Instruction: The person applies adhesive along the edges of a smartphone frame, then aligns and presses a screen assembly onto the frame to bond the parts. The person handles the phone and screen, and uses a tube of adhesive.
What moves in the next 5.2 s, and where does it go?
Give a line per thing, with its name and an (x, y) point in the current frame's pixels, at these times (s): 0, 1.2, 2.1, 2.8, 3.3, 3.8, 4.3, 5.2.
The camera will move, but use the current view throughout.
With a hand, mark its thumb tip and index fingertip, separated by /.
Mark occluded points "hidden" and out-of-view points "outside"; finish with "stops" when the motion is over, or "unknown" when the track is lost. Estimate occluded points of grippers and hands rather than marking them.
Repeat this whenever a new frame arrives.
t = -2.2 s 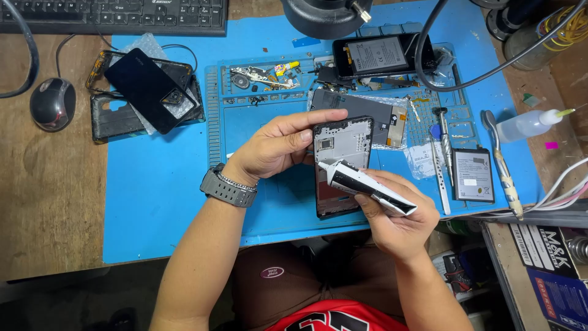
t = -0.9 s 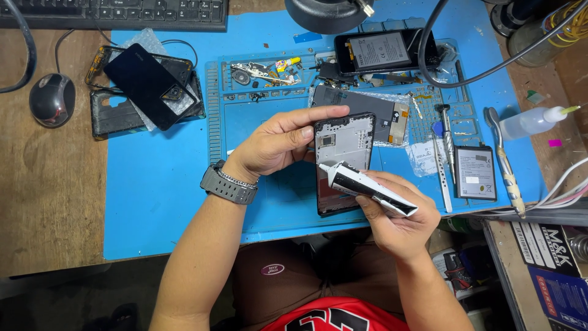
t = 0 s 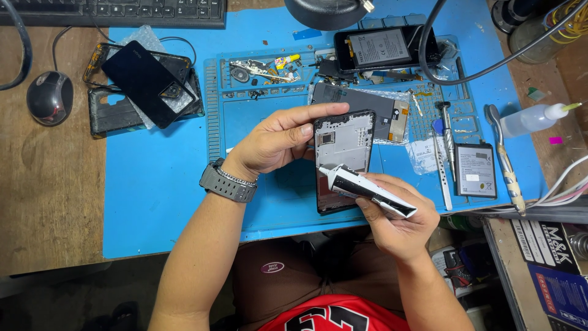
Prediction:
black and white adhesive tube: (369, 191) (368, 199) (367, 205) (367, 210) (365, 213) stops
left hand: (313, 131)/(341, 107) (312, 131)/(341, 107) (313, 131)/(341, 107) (312, 131)/(341, 106) (312, 130)/(341, 106) (316, 124)/(336, 102) (305, 128)/(320, 105) (305, 128)/(320, 104)
right hand: (355, 197)/(367, 185) (354, 204)/(365, 192) (353, 209)/(364, 198) (352, 214)/(363, 203) (353, 219)/(363, 208) stops

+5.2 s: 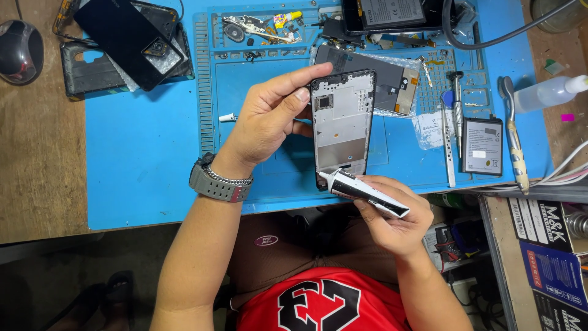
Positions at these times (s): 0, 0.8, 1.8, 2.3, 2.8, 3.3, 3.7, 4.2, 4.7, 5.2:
smartphone frame: (342, 130) (341, 129) (342, 131) (341, 131) (341, 131) (341, 132) (340, 131) (344, 142) (385, 142) (347, 158)
black and white adhesive tube: (366, 193) (365, 197) (364, 201) (364, 203) (363, 205) (364, 204) (420, 149) (383, 136) (437, 144) (405, 183)
left hand: (306, 93)/(324, 67) (308, 94)/(327, 69) (307, 95)/(326, 70) (307, 94)/(327, 70) (307, 94)/(328, 71) (307, 95)/(326, 72) (306, 94)/(326, 69) (313, 85)/(326, 87) (298, 147)/(336, 138) (261, 157)/(306, 132)
right hand: (352, 198)/(364, 187) (357, 203)/(364, 190) (357, 207)/(362, 192) (357, 208)/(362, 194) (356, 209)/(359, 195) (358, 210)/(358, 195) (423, 160)/(416, 118) (388, 143)/(386, 120) (445, 154)/(439, 123) (409, 191)/(419, 155)

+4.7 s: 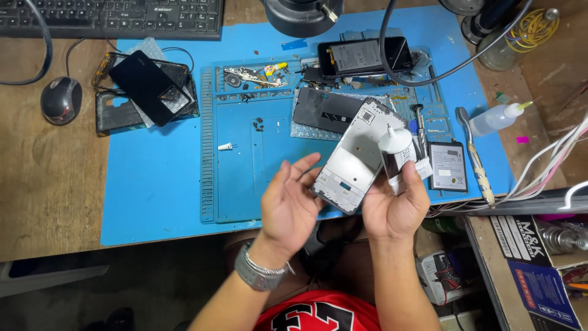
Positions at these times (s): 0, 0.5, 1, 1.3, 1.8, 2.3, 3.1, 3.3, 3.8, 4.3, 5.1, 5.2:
smartphone frame: (358, 157) (326, 171) (313, 174) (320, 175) stops
black and white adhesive tube: (402, 158) (375, 190) (403, 213) (340, 188) (328, 177) stops
left hand: (284, 163)/(318, 156) (254, 172)/(292, 151) (255, 163)/(292, 151) (270, 156)/(307, 148) (275, 155)/(314, 149) stops
right hand: (409, 166)/(403, 142) (379, 197)/(384, 166) (404, 225)/(399, 195) (333, 204)/(338, 187) (321, 186)/(328, 172) (319, 186)/(325, 172) (316, 185)/(323, 172) (316, 186)/(322, 172) (317, 187)/(323, 175) stops

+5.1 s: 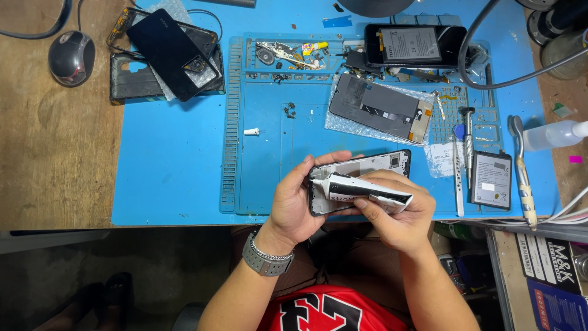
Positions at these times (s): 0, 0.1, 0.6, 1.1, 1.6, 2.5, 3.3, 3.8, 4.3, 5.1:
black and white adhesive tube: (366, 190) (366, 191) (366, 193) (366, 196) (366, 199) (365, 204) (365, 211) (365, 213) (364, 216) (365, 219)
right hand: (357, 199)/(362, 186) (358, 199)/(363, 187) (357, 201)/(362, 190) (357, 204)/(361, 192) (356, 207)/(360, 193) (356, 214)/(357, 200) (355, 219)/(358, 205) (355, 221)/(357, 208) (354, 224)/(357, 210) (357, 226)/(357, 213)

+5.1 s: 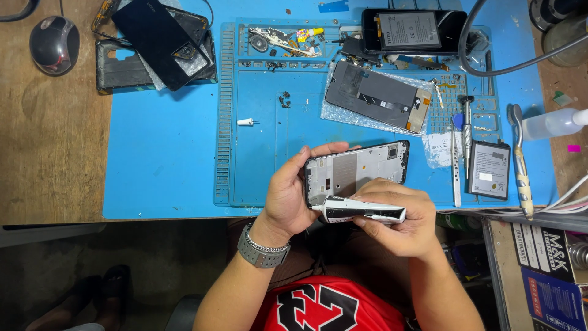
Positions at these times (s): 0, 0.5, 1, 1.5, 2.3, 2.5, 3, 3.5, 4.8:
smartphone frame: (356, 175) (355, 175) (356, 174) (362, 190) (349, 153) (345, 157) stops
black and white adhesive tube: (362, 211) (364, 212) (368, 211) (494, 165) (450, 170) (461, 195) (364, 166) stops
left hand: (306, 147)/(346, 141) (306, 148)/(346, 143) (306, 147)/(347, 141) (311, 150)/(354, 155) (282, 137)/(330, 114) (282, 135)/(332, 115) (284, 139)/(337, 124) (285, 140)/(338, 128) (287, 140)/(340, 131)
right hand: (353, 218)/(354, 204) (355, 219)/(356, 205) (361, 219)/(360, 205) (502, 181)/(477, 147) (455, 192)/(456, 156) (454, 205)/(475, 176) (354, 173)/(365, 166) (352, 165)/(362, 160) (355, 165)/(364, 159)

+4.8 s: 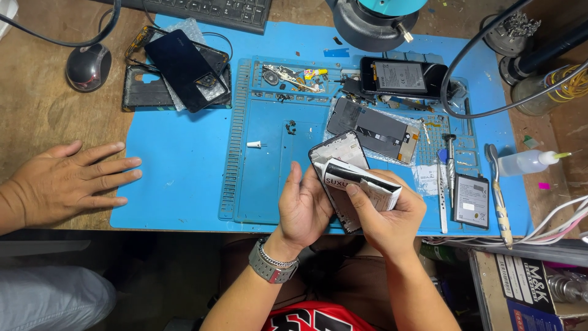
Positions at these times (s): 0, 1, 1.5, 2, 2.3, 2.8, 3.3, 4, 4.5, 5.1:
black and white adhesive tube: (360, 183) (361, 186) (363, 188) (364, 190) (365, 192) (366, 194) (368, 197) (369, 200) (371, 203) (373, 207)
right hand: (353, 185)/(361, 181) (353, 189)/(362, 184) (353, 189)/(362, 186) (354, 191)/(363, 188) (354, 193)/(364, 190) (356, 196)/(365, 192) (357, 198)/(365, 194) (360, 202)/(366, 199) (361, 204)/(367, 199) (362, 208)/(370, 204)

